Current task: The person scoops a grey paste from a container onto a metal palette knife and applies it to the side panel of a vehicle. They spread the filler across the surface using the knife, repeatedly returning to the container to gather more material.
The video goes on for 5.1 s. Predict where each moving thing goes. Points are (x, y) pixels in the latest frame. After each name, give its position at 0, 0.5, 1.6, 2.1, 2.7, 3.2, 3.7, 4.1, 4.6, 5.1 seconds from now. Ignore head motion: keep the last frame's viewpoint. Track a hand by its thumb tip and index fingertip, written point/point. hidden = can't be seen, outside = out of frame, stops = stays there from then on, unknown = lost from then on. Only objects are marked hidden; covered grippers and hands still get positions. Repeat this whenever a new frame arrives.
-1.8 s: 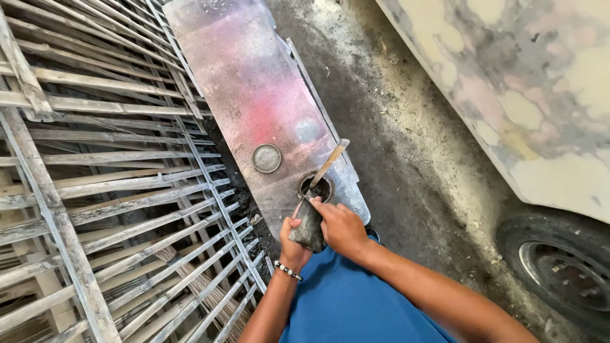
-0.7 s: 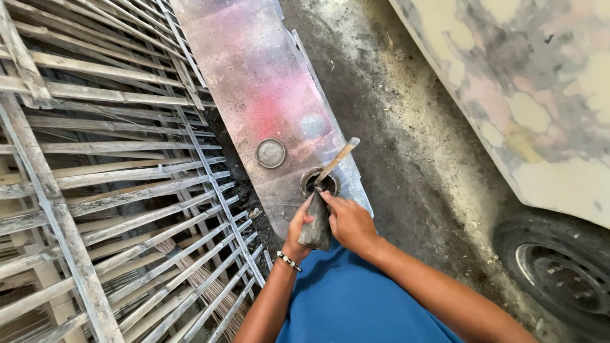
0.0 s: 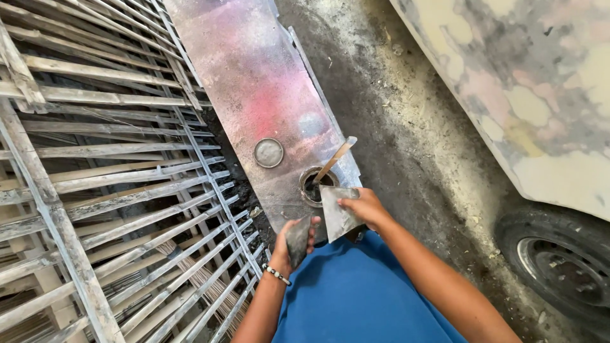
darker triangular metal putty spreader: (298, 240) (299, 246) (299, 269) (309, 278) (320, 250) (403, 208) (353, 202) (315, 226) (311, 205) (314, 211)
lighter triangular metal putty spreader: (338, 211) (346, 214) (343, 221) (335, 210) (307, 203) (299, 199) (312, 207) (309, 208) (320, 193) (321, 196)
left hand: (296, 220)/(318, 221) (303, 223)/(319, 228) (303, 240)/(317, 245) (322, 234)/(338, 236) (303, 215)/(311, 220) (297, 212)/(300, 216) (308, 220)/(312, 219) (308, 221)/(306, 214) (315, 220)/(311, 202) (318, 224)/(318, 205)
right hand: (339, 201)/(340, 199) (355, 205)/(351, 199) (350, 213)/(348, 209) (347, 205)/(342, 200) (330, 302)/(326, 253) (402, 230)/(398, 223) (362, 220)/(363, 207) (338, 231)/(332, 219) (329, 226)/(312, 203) (332, 221)/(317, 199)

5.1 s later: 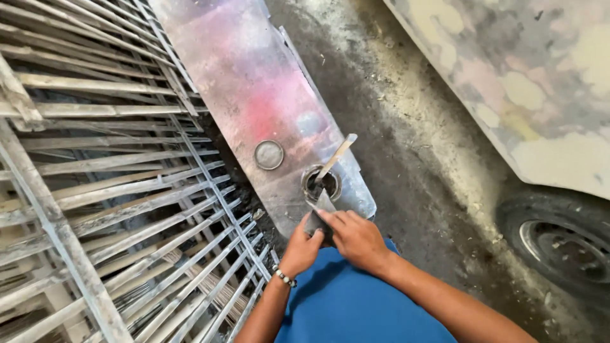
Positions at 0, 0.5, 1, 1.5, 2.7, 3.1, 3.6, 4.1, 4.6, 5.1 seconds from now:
darker triangular metal putty spreader: (317, 219) (333, 223) (338, 228) (337, 225) (373, 215) (365, 213) (366, 235) (364, 250) stops
lighter triangular metal putty spreader: (323, 203) (310, 220) (316, 218) (316, 220) (277, 235) (298, 260) (305, 240) (316, 227) (321, 224) (322, 217)
long wooden stirring stick: (335, 158) (335, 158) (335, 158) (335, 158) (335, 158) (335, 158) (347, 194) (343, 205) (348, 202) (363, 197)
left hand: (322, 231)/(320, 212) (319, 240)/(313, 221) (316, 239)/(320, 224) (311, 236)/(313, 230) (266, 227)/(272, 224) (294, 255)/(295, 252) (306, 238)/(297, 237) (324, 232)/(313, 229) (324, 230)/(314, 229) (324, 227)/(311, 227)
right hand: (336, 228)/(321, 206) (345, 226)/(334, 203) (352, 231)/(342, 212) (350, 225)/(340, 208) (371, 187)/(371, 207) (347, 176)/(349, 161) (351, 192)/(346, 182) (344, 206)/(336, 195) (351, 206)/(344, 195) (367, 201)/(363, 192)

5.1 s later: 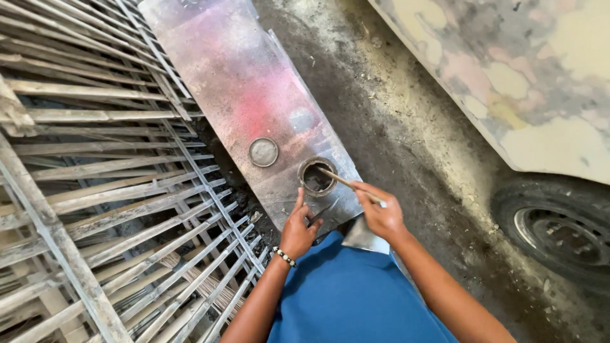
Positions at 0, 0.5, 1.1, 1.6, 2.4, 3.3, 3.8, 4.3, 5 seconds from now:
darker triangular metal putty spreader: (364, 237) (375, 234) (418, 257) (431, 284) (447, 304) (366, 257) (405, 296) (481, 279) (461, 308)
lighter triangular metal putty spreader: (317, 212) (314, 210) (285, 210) (303, 192) (310, 191) (310, 196) (346, 213) (465, 287) (480, 239)
long wooden stirring stick: (351, 186) (356, 190) (377, 206) (369, 227) (385, 238) (371, 225) (407, 262) (453, 309) (453, 309)
left hand: (320, 221)/(307, 223) (316, 219)/(304, 220) (273, 207)/(272, 197) (279, 184)/(292, 180) (288, 178)/(298, 178) (285, 181)/(298, 182) (322, 184)/(333, 184) (459, 255)/(461, 260) (461, 211)/(467, 212)
right hand: (360, 191)/(355, 183) (374, 187)/(364, 183) (421, 198)/(403, 192) (418, 233)/(406, 216) (435, 257)/(417, 242) (353, 215)/(355, 194) (418, 280)/(406, 272) (486, 282)/(487, 267) (482, 311)/(475, 293)

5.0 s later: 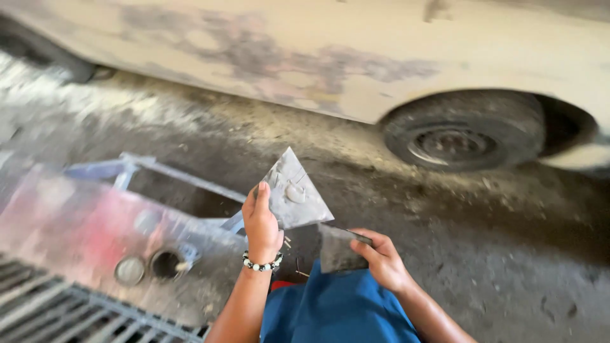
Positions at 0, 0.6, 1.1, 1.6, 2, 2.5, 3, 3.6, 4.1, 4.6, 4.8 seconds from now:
darker triangular metal putty spreader: (340, 250) (264, 261) (266, 251) (228, 259) (263, 235) (276, 236) (289, 253) (278, 252) (282, 253) (280, 255) (291, 247)
lighter triangular metal putty spreader: (295, 193) (162, 264) (178, 262) (185, 262) (182, 261) (190, 248) (192, 241) (195, 245) (189, 244) (195, 243) (195, 246)
long wooden stirring stick: (185, 259) (185, 259) (108, 228) (12, 238) (103, 223) (99, 229) (114, 243) (110, 243) (112, 245) (117, 243) (123, 234)
left hand: (260, 185)/(273, 182) (124, 275)/(138, 259) (149, 266)/(161, 258) (159, 266)/(170, 259) (155, 268)/(167, 260) (163, 254)/(177, 247) (165, 250)/(177, 241) (167, 252)/(179, 244) (162, 253)/(175, 244) (166, 253)/(178, 246) (165, 255)/(179, 248)
right hand: (353, 240)/(344, 230) (241, 250)/(240, 227) (237, 230)/(233, 214) (207, 231)/(202, 228) (241, 198)/(237, 201) (251, 194)/(245, 196) (264, 230)/(250, 227) (257, 224)/(243, 218) (257, 214)/(245, 210) (260, 223)/(246, 219) (265, 214)/(253, 213)

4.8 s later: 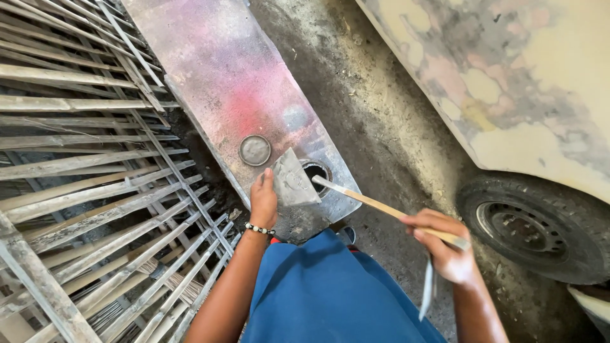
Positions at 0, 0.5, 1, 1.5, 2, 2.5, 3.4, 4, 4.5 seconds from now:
darker triangular metal putty spreader: (428, 289) (352, 251) (387, 291) (505, 308) outside (518, 282) (576, 248) outside outside
lighter triangular metal putty spreader: (294, 182) (311, 180) (388, 226) (487, 305) (550, 302) (578, 241) outside outside (589, 194)
long wooden stirring stick: (388, 210) (354, 207) hidden hidden hidden hidden hidden hidden hidden
left hand: (267, 170)/(277, 171) (286, 162)/(300, 161) (378, 195)/(386, 197) (491, 282)/(486, 281) (559, 278)/(548, 278) (587, 214)/(579, 220) outside outside (592, 178)/(579, 183)
right hand: (418, 235)/(405, 223) (346, 221)/(353, 188) (400, 280)/(386, 270) (525, 318)/(506, 294) outside/(588, 342) (537, 305)/(530, 291) (578, 253)/(581, 246) outside outside

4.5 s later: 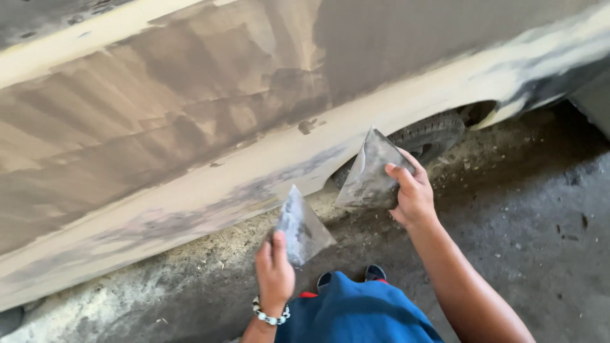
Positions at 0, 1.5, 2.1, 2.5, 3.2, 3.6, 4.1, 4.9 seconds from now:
darker triangular metal putty spreader: (372, 175) (377, 205) (399, 182) (342, 180) (344, 190) (338, 172) (312, 193) (331, 223)
lighter triangular metal putty spreader: (301, 230) (327, 204) (323, 197) (317, 187) (327, 172) (313, 175) (311, 186) (327, 193)
left hand: (283, 233)/(290, 229) (289, 208)/(305, 191) (289, 206)/(301, 190) (309, 204)/(326, 187) (319, 200)/(331, 182) (291, 195)/(312, 186) (301, 208)/(323, 192) (311, 213)/(329, 195)
right hand: (389, 167)/(386, 148) (380, 217)/(362, 198) (411, 187)/(405, 171) (371, 205)/(348, 179) (355, 214)/(335, 188) (346, 179)/(337, 161) (336, 206)/(314, 184) (357, 233)/(337, 218)

